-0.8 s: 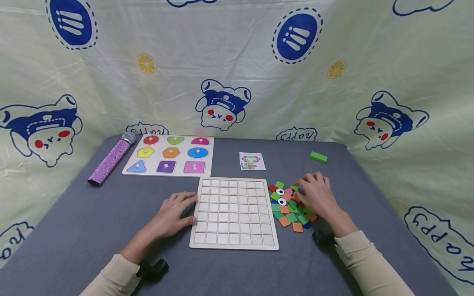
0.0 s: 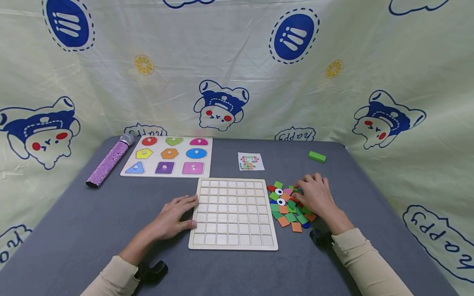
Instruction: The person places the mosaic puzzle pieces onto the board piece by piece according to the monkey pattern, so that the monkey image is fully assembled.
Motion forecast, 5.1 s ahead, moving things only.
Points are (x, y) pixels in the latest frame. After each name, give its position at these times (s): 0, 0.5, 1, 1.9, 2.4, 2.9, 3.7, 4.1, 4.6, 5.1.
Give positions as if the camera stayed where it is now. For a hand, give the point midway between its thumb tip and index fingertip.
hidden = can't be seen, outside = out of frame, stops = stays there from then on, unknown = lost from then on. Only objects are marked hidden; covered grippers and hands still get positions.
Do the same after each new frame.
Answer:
red quarter-circle tile: hidden hidden hidden (284, 188) (285, 187) (284, 188) (284, 187) (268, 187) (237, 190) (217, 190)
right hand: (301, 190) (300, 192) (298, 191) (295, 189) (295, 187) (295, 187) (294, 186) (278, 186) (248, 191) (228, 189)

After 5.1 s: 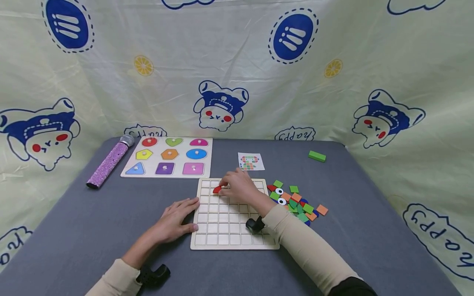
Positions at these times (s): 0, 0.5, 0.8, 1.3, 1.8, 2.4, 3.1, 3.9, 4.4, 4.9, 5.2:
light green square tile: (294, 189) (294, 189) (294, 189) (294, 189) (294, 189) hidden hidden (294, 189) (292, 188) (269, 189) (249, 191)
right hand: (229, 190) (225, 190) (225, 191) (227, 188) (246, 185) (284, 183) (295, 186) (301, 189) (300, 188) (278, 189) (258, 191)

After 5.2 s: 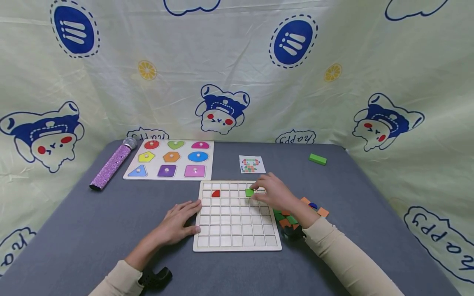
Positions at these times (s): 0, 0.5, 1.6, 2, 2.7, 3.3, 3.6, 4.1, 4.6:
light green square tile: (250, 192) (230, 192) (225, 193) stops
right hand: (259, 193) (240, 192) (236, 192) (255, 186) (283, 183) (286, 184) (287, 185) (292, 188) (295, 189)

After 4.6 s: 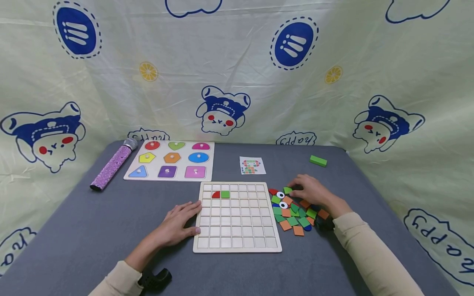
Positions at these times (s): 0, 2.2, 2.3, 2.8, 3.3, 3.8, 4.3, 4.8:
light green square tile: (287, 191) (234, 194) stops
right hand: (295, 190) (243, 195) (244, 195) (259, 189) (286, 195) (287, 197) (282, 195) (282, 198)

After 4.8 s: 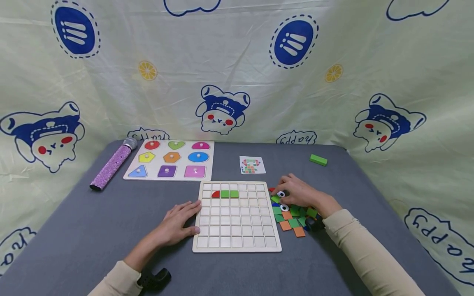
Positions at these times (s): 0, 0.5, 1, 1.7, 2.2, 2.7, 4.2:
light green square tile: (276, 199) (277, 198) (275, 197) (252, 196) (244, 194) stops
right hand: (282, 198) (286, 197) (284, 197) (262, 196) (254, 193) (253, 194) (287, 188)

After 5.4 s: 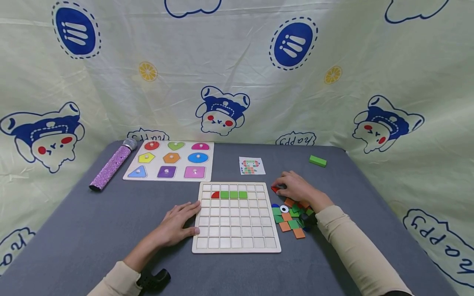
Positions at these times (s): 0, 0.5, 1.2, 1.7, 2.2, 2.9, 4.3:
red quarter-circle tile: (275, 189) (274, 190) (259, 194) (250, 194) stops
right hand: (282, 189) (280, 190) (265, 194) (257, 194) (257, 195) (264, 190) (286, 197)

